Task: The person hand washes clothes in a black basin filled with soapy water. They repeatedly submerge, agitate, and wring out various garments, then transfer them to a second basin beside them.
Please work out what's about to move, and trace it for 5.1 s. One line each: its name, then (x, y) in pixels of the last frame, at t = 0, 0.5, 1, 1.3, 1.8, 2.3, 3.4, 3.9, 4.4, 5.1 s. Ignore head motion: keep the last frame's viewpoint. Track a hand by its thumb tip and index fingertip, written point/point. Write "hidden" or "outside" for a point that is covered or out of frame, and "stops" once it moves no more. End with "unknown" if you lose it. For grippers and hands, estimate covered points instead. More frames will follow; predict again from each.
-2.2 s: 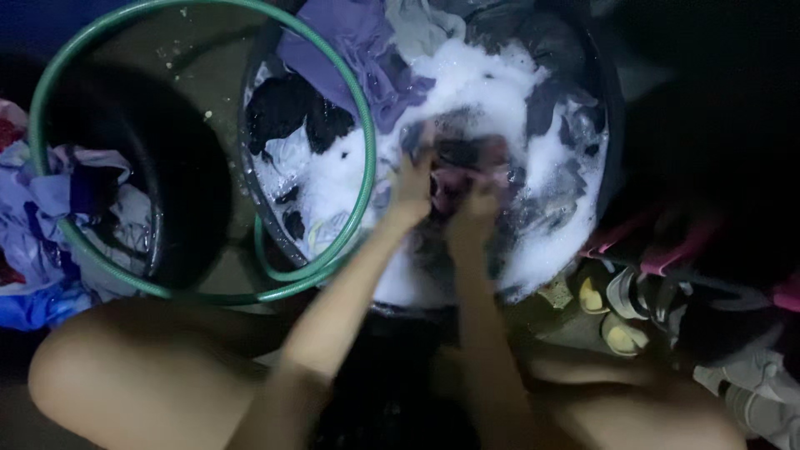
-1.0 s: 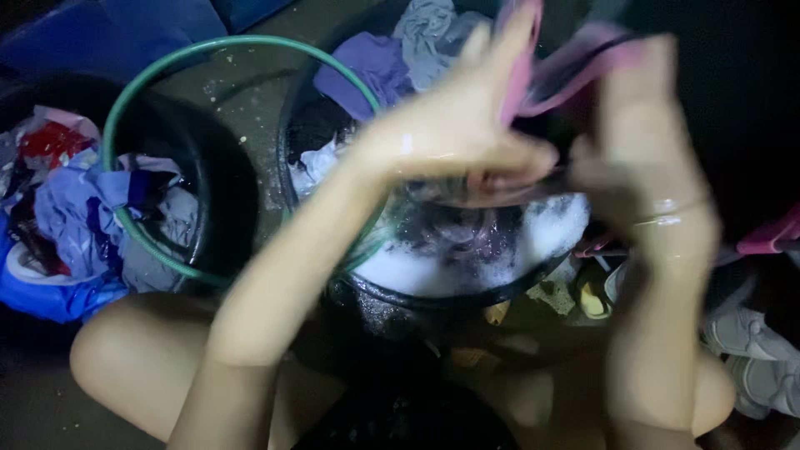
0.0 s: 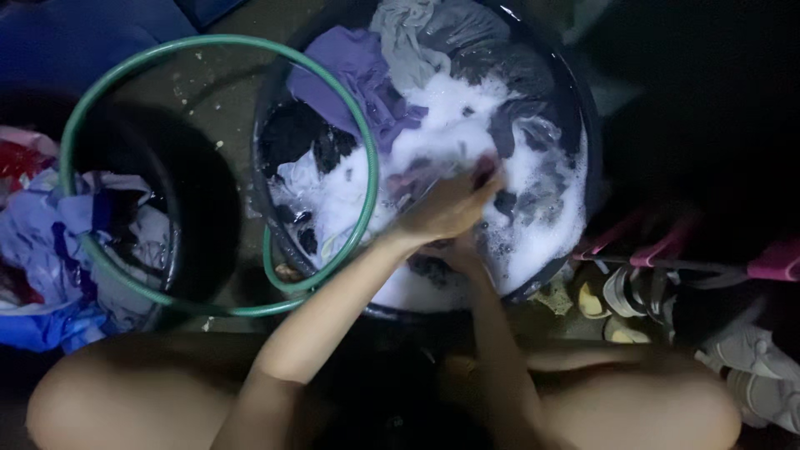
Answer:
pink and gray patterned garment: (465, 190) (458, 190) (490, 203) (478, 212) (433, 231) (438, 205) (364, 218) (103, 212) (145, 213) (145, 213)
left hand: (493, 185)/(483, 194) (407, 164)/(395, 133) (446, 171)/(486, 174) (454, 186)/(475, 207) (422, 215)/(428, 221) (394, 170)/(429, 175) (410, 263)/(410, 258) (201, 188)/(192, 163) (324, 183)/(324, 185) (464, 279)/(471, 259)
right hand: (443, 237)/(441, 218) (509, 203)/(505, 158) (528, 206)/(522, 178) (495, 193)/(510, 174) (430, 228)/(445, 210) (435, 218)/(454, 192) (361, 183)/(366, 185) (261, 194)/(243, 192) (432, 176)/(437, 163) (489, 218)/(494, 215)

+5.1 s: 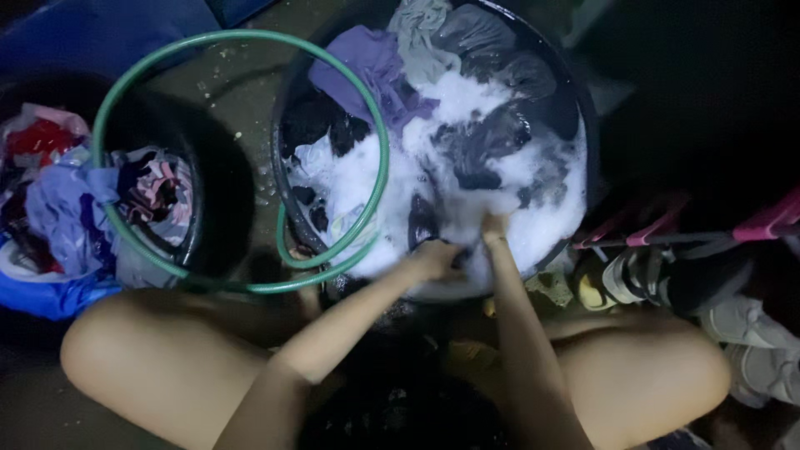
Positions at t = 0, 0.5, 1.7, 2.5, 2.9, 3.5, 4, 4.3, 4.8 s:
dark gray garment: (465, 200) (473, 203) (449, 145) (468, 178) (467, 171) (481, 198) (495, 186) (502, 175) (491, 183)
left hand: (457, 260)/(463, 241) (466, 238)/(467, 198) (398, 81)/(410, 72) (477, 87)/(480, 80) (446, 177)/(451, 152) (414, 196)/(413, 181) (424, 172)/(413, 156) (397, 176)/(407, 164) (364, 160)/(389, 140)
right hand: (481, 203)/(486, 201) (501, 182)/(498, 185) (602, 117)/(595, 113) (445, 181)/(466, 155) (511, 132)/(541, 120) (554, 140)/(564, 131) (572, 184)/(593, 133) (589, 180)/(624, 127) (612, 192)/(653, 184)

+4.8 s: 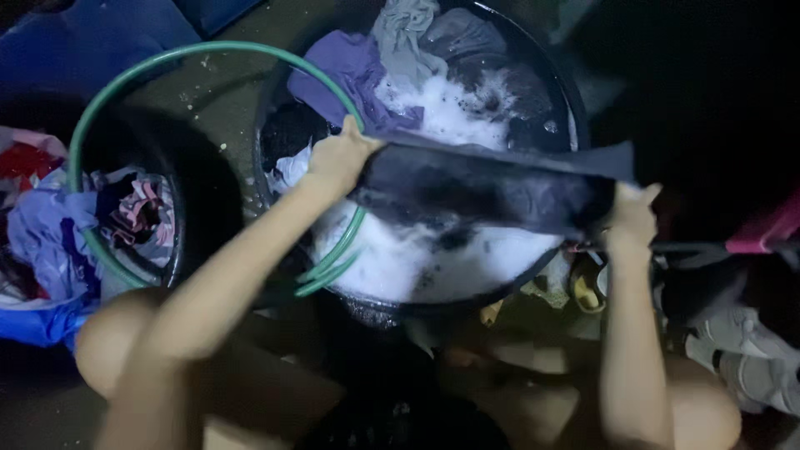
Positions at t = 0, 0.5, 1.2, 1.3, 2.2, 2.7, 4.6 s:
dark gray garment: (488, 185) (455, 187) (461, 185) (464, 186) (449, 192) (450, 171) (609, 32)
left hand: (360, 165)/(385, 143) (443, 217)/(434, 190) (453, 181)/(440, 152) (432, 170)/(419, 136) (497, 215)/(492, 202) (362, 142)/(360, 131) outside
right hand: (611, 191)/(652, 182) (463, 219)/(474, 195) (491, 186)/(503, 172) (505, 179)/(522, 164) (465, 190)/(468, 196) (523, 205)/(547, 190) unknown

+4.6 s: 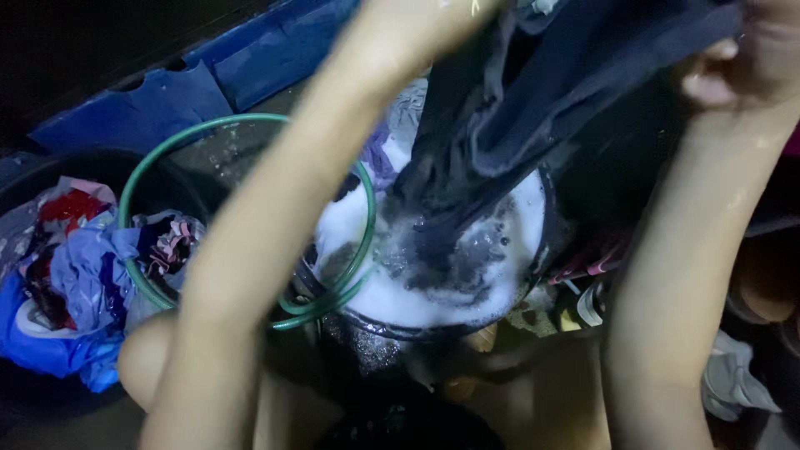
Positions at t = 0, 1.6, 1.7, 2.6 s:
dark gray garment: (519, 106) (502, 100) (496, 120) (457, 223)
left hand: (483, 58)/outside (507, 11)/outside (523, 90)/outside (444, 199)/(446, 201)
right hand: (611, 30)/outside outside unknown

